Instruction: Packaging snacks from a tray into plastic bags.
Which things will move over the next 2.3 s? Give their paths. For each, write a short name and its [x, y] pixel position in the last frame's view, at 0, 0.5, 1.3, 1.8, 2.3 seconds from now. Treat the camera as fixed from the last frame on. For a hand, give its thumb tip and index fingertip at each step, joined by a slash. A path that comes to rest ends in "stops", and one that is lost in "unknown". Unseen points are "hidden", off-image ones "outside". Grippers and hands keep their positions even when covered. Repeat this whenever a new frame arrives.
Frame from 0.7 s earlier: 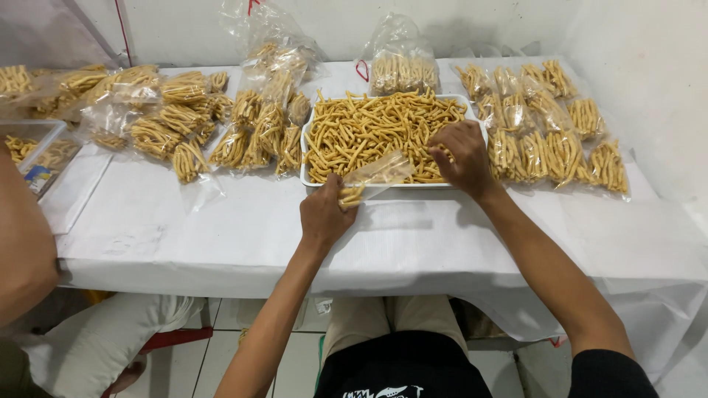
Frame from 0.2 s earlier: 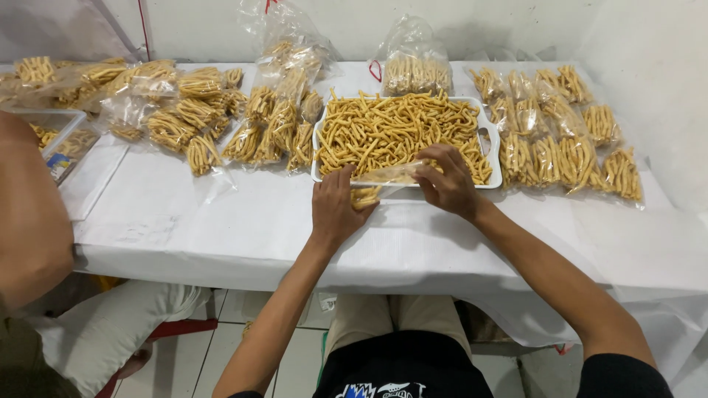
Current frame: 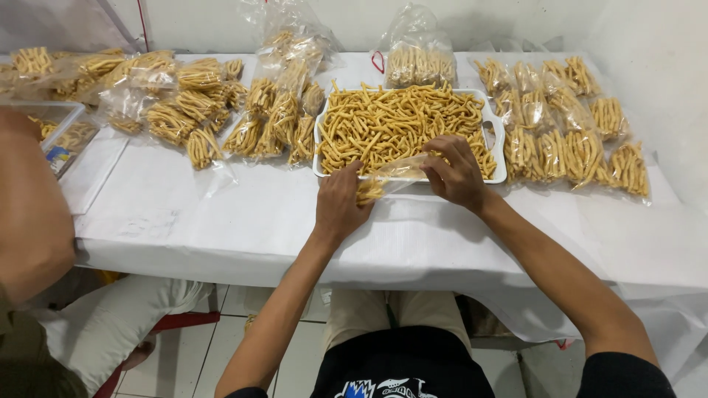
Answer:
clear plastic bag partly filled with snack sticks: [387, 178] [388, 163] [393, 170] [397, 176] [389, 175]
right hand: [419, 166]/[427, 165] [436, 145]/[435, 140] [430, 164]/[432, 149] [430, 157]/[432, 151] [415, 177]/[412, 173]

